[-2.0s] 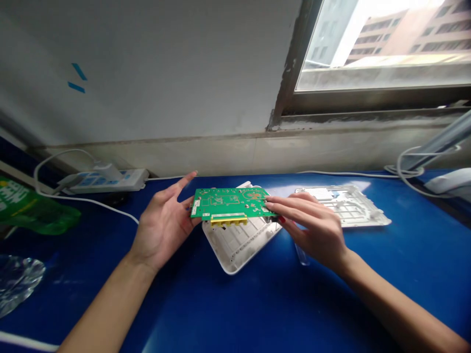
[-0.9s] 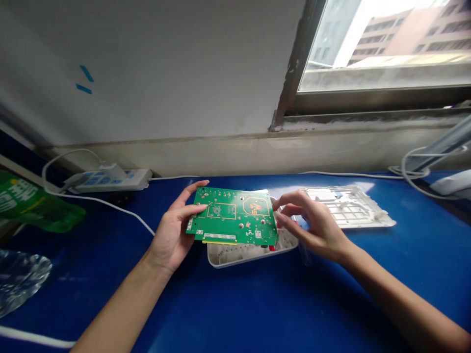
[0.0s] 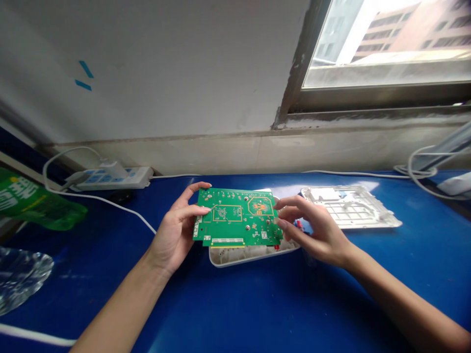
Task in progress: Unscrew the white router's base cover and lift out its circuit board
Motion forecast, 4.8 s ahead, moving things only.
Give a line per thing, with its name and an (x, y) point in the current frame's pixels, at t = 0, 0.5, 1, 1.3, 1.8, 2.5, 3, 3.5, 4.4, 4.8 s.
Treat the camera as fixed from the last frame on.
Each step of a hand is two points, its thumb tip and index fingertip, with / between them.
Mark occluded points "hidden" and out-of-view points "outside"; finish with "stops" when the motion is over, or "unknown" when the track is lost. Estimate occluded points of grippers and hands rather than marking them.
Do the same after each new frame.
green circuit board: (238, 217) (236, 218) (243, 210) (247, 198) (249, 226) (245, 235) (248, 236) (247, 236) (250, 240) (246, 235)
white router shell with antennas: (252, 247) (252, 247) (252, 247) (254, 236) (254, 241) (254, 241) (256, 245) (254, 245) (256, 248) (251, 247)
left hand: (212, 209)/(208, 184) (207, 206)/(208, 188) (208, 199)/(214, 197) (213, 191)/(224, 201) (228, 211)/(225, 227) (229, 213)/(228, 216) (231, 223)/(230, 214) (230, 219)/(224, 213) (234, 226)/(232, 218) (226, 218)/(222, 213)
right hand: (280, 222)/(276, 214) (282, 212)/(278, 208) (286, 225)/(271, 207) (282, 209)/(275, 208) (277, 204)/(272, 208) (276, 215)/(271, 211) (274, 224)/(270, 215) (276, 222)/(269, 212) (276, 216)/(273, 212) (273, 224)/(282, 224)

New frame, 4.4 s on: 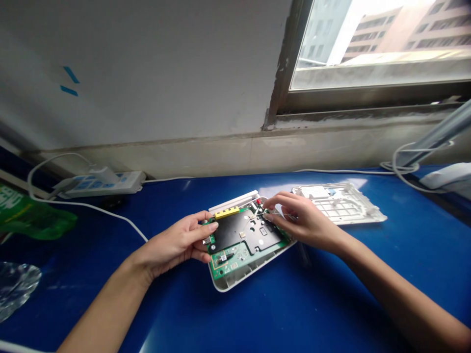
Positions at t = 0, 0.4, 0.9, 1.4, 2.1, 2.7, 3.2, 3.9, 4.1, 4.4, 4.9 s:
white router shell with antennas: (248, 248) (243, 248) (242, 246) (242, 245) (240, 239) (240, 239) (240, 237) (240, 238) (243, 241) stops
left hand: (225, 227)/(225, 220) (217, 220)/(215, 215) (220, 225)/(218, 222) (219, 224)/(221, 223) (213, 231)/(205, 200) (204, 228)/(201, 203) (204, 231)/(204, 204) (205, 232)/(208, 203) (206, 231)/(208, 202) (207, 227)/(206, 205) (208, 225)/(206, 205)
right hand: (267, 215)/(264, 212) (263, 224)/(273, 223) (262, 225)/(261, 219) (257, 217)/(256, 218) (256, 215)/(258, 215) (256, 216)/(257, 215) (260, 215)/(260, 215) (259, 216)/(261, 218) stops

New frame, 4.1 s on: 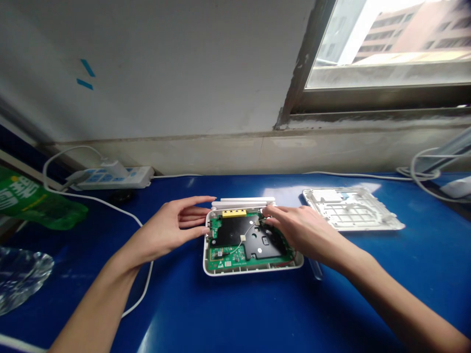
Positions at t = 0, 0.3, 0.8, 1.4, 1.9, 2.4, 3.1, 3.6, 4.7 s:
white router shell with antennas: (252, 242) (251, 243) (252, 242) (252, 243) (252, 243) (251, 241) (252, 241) (253, 238) (257, 252)
left hand: (215, 230)/(217, 201) (216, 226)/(214, 203) (218, 224)/(215, 203) (217, 210)/(214, 197) (219, 242)/(223, 202) (226, 258)/(228, 205) (227, 254)/(228, 203) (227, 250)/(229, 200) (313, 256)/(311, 225)
right hand: (268, 220)/(270, 221) (268, 220)/(270, 222) (269, 219)/(271, 223) (268, 220)/(269, 219) (266, 218)/(269, 217) (266, 219)/(267, 217) (269, 219)/(267, 217) (270, 219)/(269, 214) (346, 200)/(340, 193)

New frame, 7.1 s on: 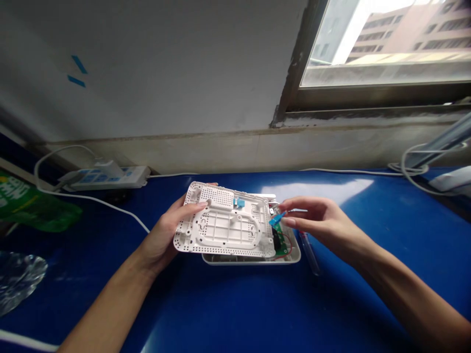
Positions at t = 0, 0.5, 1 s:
right hand: (283, 222)/(279, 209) (284, 219)/(277, 209) (281, 217)/(280, 218)

